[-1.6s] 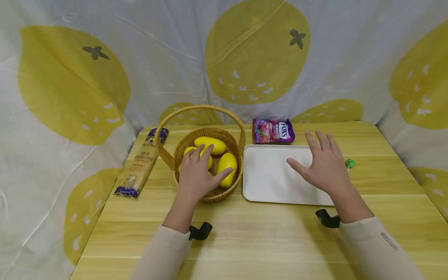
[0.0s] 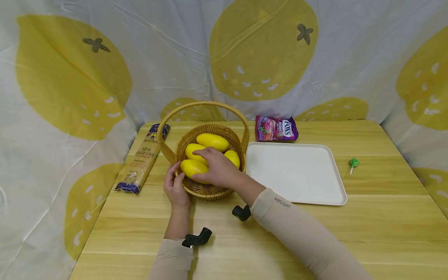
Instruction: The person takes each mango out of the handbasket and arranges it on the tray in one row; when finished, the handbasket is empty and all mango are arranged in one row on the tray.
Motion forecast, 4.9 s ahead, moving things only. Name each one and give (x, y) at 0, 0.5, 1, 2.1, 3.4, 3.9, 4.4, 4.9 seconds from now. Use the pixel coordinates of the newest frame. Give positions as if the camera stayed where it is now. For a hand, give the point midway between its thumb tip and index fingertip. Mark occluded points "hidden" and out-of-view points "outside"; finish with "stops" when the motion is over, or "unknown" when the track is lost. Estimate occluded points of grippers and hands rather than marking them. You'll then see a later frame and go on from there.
yellow mango: (196, 170) (196, 169) (196, 170) (196, 170) (213, 148) (224, 160) (236, 170) (268, 168)
right hand: (187, 165) (187, 168) (187, 170) (189, 170) (208, 146) (215, 159) (229, 165) (256, 163)

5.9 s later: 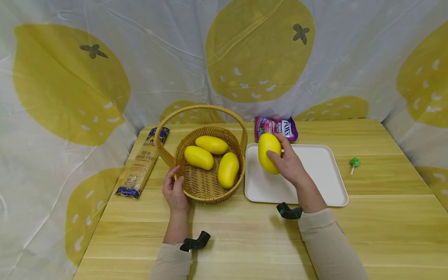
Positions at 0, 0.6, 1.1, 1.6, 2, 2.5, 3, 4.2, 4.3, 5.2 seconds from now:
yellow mango: (270, 153) (260, 160) (257, 163) (256, 166) (255, 166) (255, 165) stops
right hand: (267, 142) (258, 149) (254, 153) (253, 155) (252, 156) (253, 156) (253, 155) (235, 168) (225, 172) (208, 177)

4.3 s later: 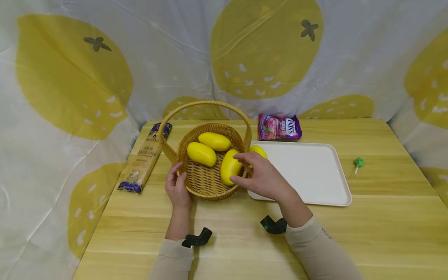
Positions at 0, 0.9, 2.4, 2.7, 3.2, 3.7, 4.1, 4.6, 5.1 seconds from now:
yellow mango: (231, 167) (229, 168) (229, 168) (223, 168) (221, 165) (225, 171) (244, 182) (271, 167) (280, 161)
right hand: (228, 169) (211, 174) (215, 177) (211, 173) (208, 171) (214, 177) (230, 179) (261, 158) (273, 150)

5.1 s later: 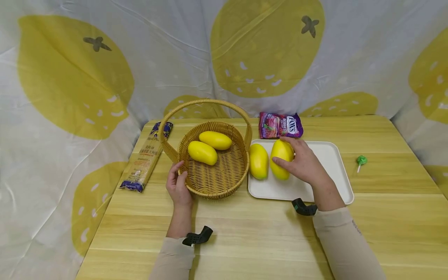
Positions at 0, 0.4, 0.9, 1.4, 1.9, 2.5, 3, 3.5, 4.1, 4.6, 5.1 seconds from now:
right hand: (274, 148) (275, 150) (273, 152) (273, 152) (272, 152) (273, 152) (271, 152) (272, 151) (253, 158) (203, 149) (185, 145)

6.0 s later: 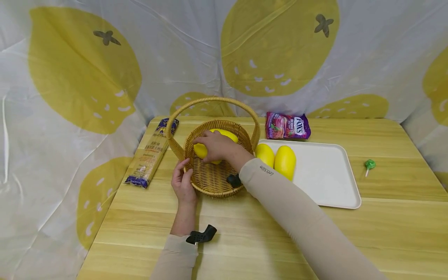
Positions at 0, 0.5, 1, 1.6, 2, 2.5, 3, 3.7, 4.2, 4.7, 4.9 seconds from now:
yellow mango: (207, 152) (207, 153) (207, 153) (204, 146) (205, 141) (216, 146) (235, 164) (281, 157) (298, 152) (308, 154) (310, 157)
right hand: (192, 152) (194, 154) (194, 154) (194, 147) (196, 141) (205, 148) (224, 167) (276, 148) (294, 142) (304, 142) (306, 145)

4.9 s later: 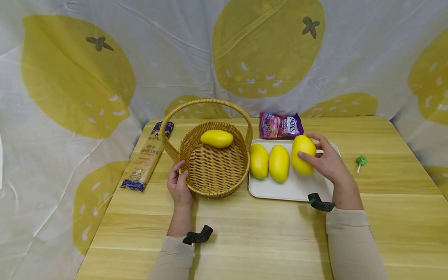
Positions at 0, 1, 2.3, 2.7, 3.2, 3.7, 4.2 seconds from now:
yellow mango: (303, 155) (301, 164) stops
right hand: (299, 143) (298, 152) (299, 153) (298, 155) (299, 154) (286, 151) (291, 149)

